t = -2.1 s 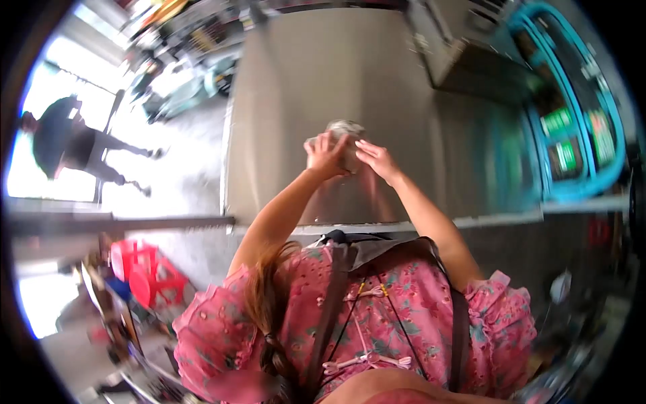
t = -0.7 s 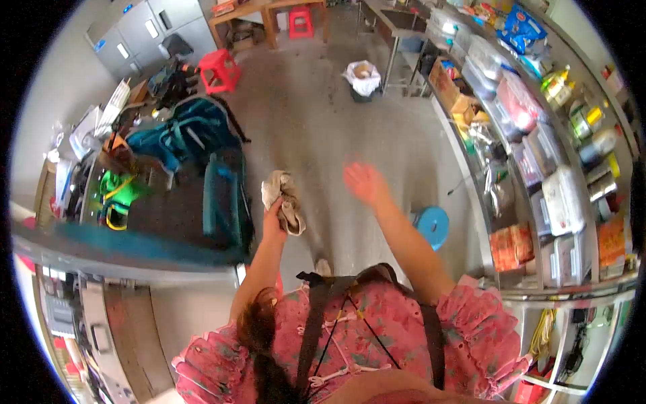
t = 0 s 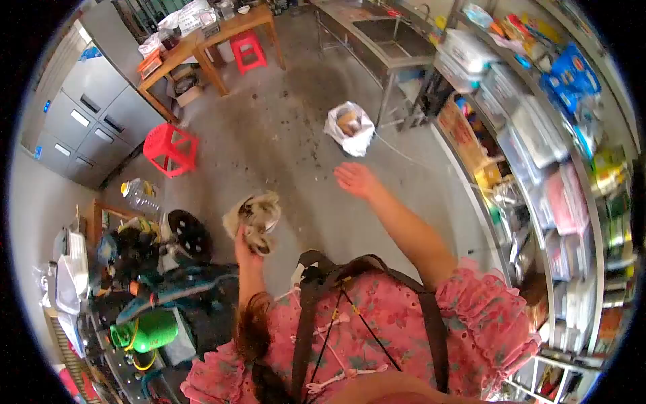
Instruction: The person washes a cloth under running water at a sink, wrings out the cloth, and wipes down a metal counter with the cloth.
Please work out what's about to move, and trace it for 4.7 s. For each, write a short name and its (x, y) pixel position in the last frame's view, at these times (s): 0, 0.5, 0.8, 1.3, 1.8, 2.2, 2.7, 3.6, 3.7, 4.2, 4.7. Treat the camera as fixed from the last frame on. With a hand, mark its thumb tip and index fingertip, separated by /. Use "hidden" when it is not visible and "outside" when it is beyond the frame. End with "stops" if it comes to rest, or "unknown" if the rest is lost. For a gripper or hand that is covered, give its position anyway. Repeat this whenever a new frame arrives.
beige cloth: (255, 219) (226, 86) (245, 39) (255, 15) outside outside (351, 3) (322, 6) (320, 7) (363, 0) (425, 41)
left hand: (242, 225)/(249, 219) (221, 81)/(224, 82) (235, 36)/(239, 38) (250, 11)/(252, 13) outside outside (350, 5)/(352, 2) (313, 7)/(321, 7) (312, 10)/(319, 8) outside (429, 36)/(430, 43)
right hand: (353, 166)/(342, 163) (330, 71)/(325, 72) (327, 43)/(324, 46) (318, 15)/(315, 17) (342, 4)/(339, 6) (363, 6)/(361, 9) (359, 15)/(358, 20) (352, 13)/(350, 17) (351, 16)/(349, 19) (387, 34)/(386, 39) (454, 47)/(458, 52)

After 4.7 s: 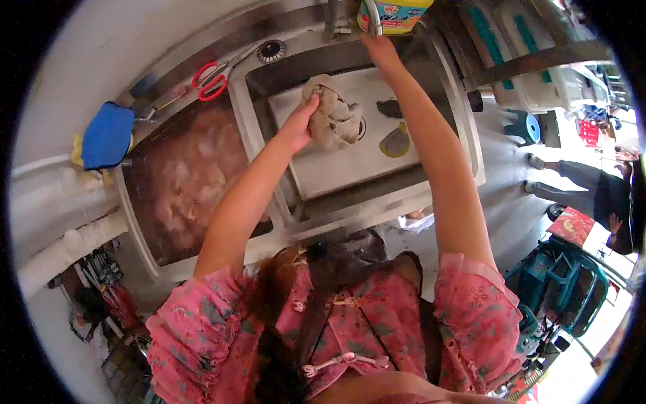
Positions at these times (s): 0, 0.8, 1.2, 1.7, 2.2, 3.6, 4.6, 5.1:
beige cloth: (333, 114) (359, 94) (364, 93) (354, 104) (343, 105) (364, 107) (336, 95) (356, 93)
left hand: (315, 94)/(327, 94) (360, 72)/(354, 72) (356, 56)/(367, 66) (317, 86)/(331, 95) (331, 81)/(343, 90) (357, 82)/(354, 88) (319, 84)/(331, 89) (337, 73)/(349, 78)
right hand: (363, 36)/(365, 27) (340, 50)/(338, 37) (376, 68)/(361, 72) (339, 89)/(339, 82) (332, 93)/(339, 90) (367, 83)/(367, 84) (314, 107)/(321, 85) (379, 75)/(372, 88)

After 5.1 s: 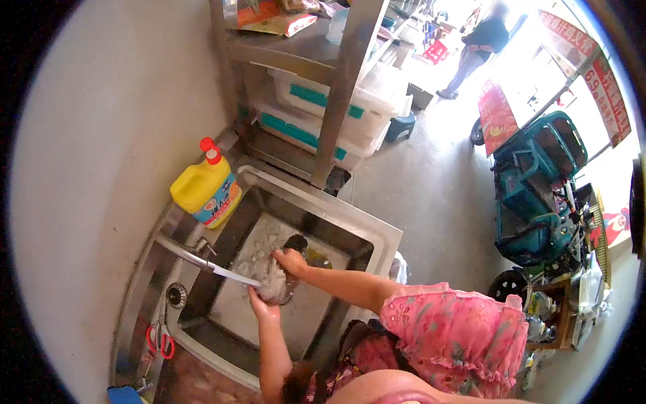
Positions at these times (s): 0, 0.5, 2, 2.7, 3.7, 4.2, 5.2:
beige cloth: (273, 282) (260, 286) (267, 284) (268, 286) (277, 292) (273, 281) (280, 288)
dark steel wool scourer: (296, 244) (296, 244) (296, 244) (296, 244) (282, 238) (261, 167) hidden
left hand: (248, 284)/(258, 275) (246, 277)/(257, 264) (252, 285)/(258, 279) (242, 292)/(254, 287) (263, 284)/(268, 272) (243, 278)/(254, 264) (261, 285)/(269, 277)
right hand: (273, 254)/(278, 264) (252, 270)/(253, 253) (262, 320)/(256, 310) (260, 267)/(261, 270) (286, 241)/(282, 237) (259, 172)/(255, 166) (264, 289)/(266, 281)

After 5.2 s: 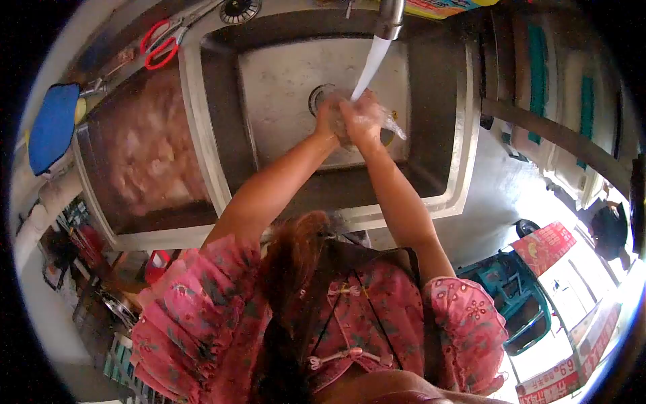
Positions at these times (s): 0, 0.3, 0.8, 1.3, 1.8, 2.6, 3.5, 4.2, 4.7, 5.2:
beige cloth: (348, 119) (359, 115) (330, 87) (282, 48) (280, 99) (273, 103) stops
yellow-edged scrub pad: (387, 134) (387, 134) (387, 134) (387, 134) (387, 134) (312, 92) outside (305, 112) (342, 144) (356, 165)
round metal sink strainer: (240, 9) (240, 9) (240, 9) (240, 9) (240, 9) (217, 34) (194, 66) (239, 87) (320, 151) (321, 179)
red-handled scissors: (172, 36) (172, 36) (172, 36) (172, 36) (172, 36) (172, 36) (167, 47) (217, 75) (315, 136) (327, 156)
left hand: (333, 93)/(350, 97) (350, 91)/(352, 99) (317, 94)/(309, 71) (237, 141)/(237, 129) (220, 68)/(215, 51) (190, 35)/(195, 31) (175, 59)/(172, 54) (213, 83)/(221, 88) (309, 142)/(307, 149) (313, 166)/(311, 173)
right hand: (338, 104)/(347, 99) (371, 95)/(365, 95) (320, 84)/(317, 69) (278, 38)/(273, 40) (287, 106)/(289, 83) (332, 88)/(318, 80) outside (331, 95)/(321, 92) (332, 146)/(328, 136) (343, 168)/(340, 162)

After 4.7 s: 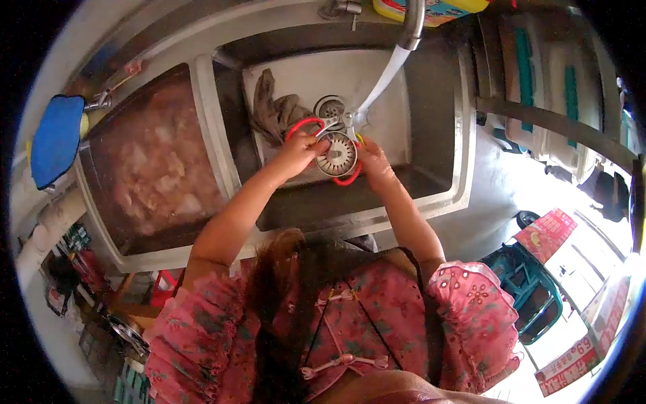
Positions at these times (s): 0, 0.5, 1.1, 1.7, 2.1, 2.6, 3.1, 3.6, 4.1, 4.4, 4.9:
yellow-edged scrub pad: (360, 143) (378, 161) (377, 141) (337, 113) (372, 100) (220, 51) (251, 9) (343, 119) (367, 111) (358, 116) (355, 118)
round metal sink strainer: (336, 155) (342, 180) (335, 178) (335, 189) (314, 197) (296, 214) (254, 183) (209, 56) (212, 42) (199, 50) (211, 28)
red-handled scissors: (331, 139) (347, 157) (324, 140) (316, 153) (293, 163) (268, 178) (223, 153) (202, 26) (216, 18) (207, 30) (204, 46)
left hand: (328, 144)/(325, 152) (336, 165)/(333, 173) (328, 169)/(321, 167) (326, 182)/(319, 177) (302, 192)/(294, 192) (277, 210)/(274, 209) (231, 177)/(229, 176) (199, 46)/(191, 52) (214, 30)/(202, 32) (198, 35)/(191, 38) (208, 15)/(200, 12)
right hand: (349, 148)/(343, 139) (363, 166)/(358, 162) (399, 135)/(377, 131) (343, 110)/(341, 108) (362, 104)/(364, 90) (250, 54)/(236, 39) (261, 25)/(246, 15) (357, 118)/(348, 107) (364, 94)/(346, 92) (348, 108)/(339, 102) (361, 99)/(349, 103)

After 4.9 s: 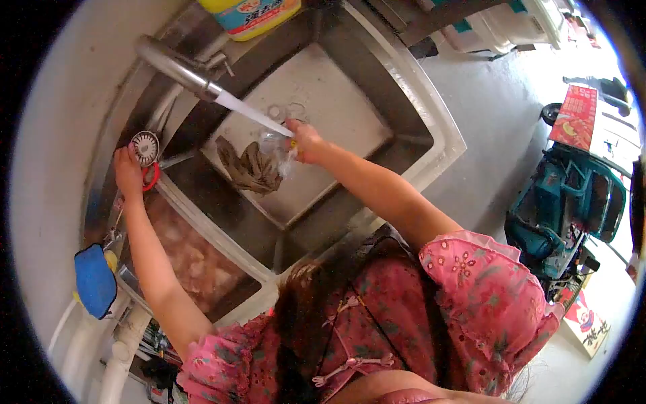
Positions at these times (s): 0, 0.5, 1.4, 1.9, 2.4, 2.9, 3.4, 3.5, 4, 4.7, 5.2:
yellow-edged scrub pad: (286, 144) (354, 25) (456, 150) (277, 135) (273, 120) (291, 125) (300, 137) (299, 146) (285, 170) (224, 135) (179, 111)
left hand: (133, 146)/(127, 147) (136, 142)/(128, 139) (260, 118)/(264, 108) (242, 128)/(265, 121) (250, 103)/(272, 89) (274, 113)/(290, 103) (285, 115)/(300, 112) (291, 127)/(301, 121) (265, 144)/(277, 160) (132, 117)/(157, 107) (190, 137)/(191, 128)
right hand: (288, 119)/(283, 129) (351, 37)/(349, 19) (464, 151)/(463, 138) (286, 129)/(276, 125) (286, 110)/(275, 100) (337, 102)/(325, 98) (244, 80)/(235, 70) (231, 77)/(221, 68) (218, 80)/(211, 72) (214, 65)/(214, 57) (269, 182)/(260, 176)

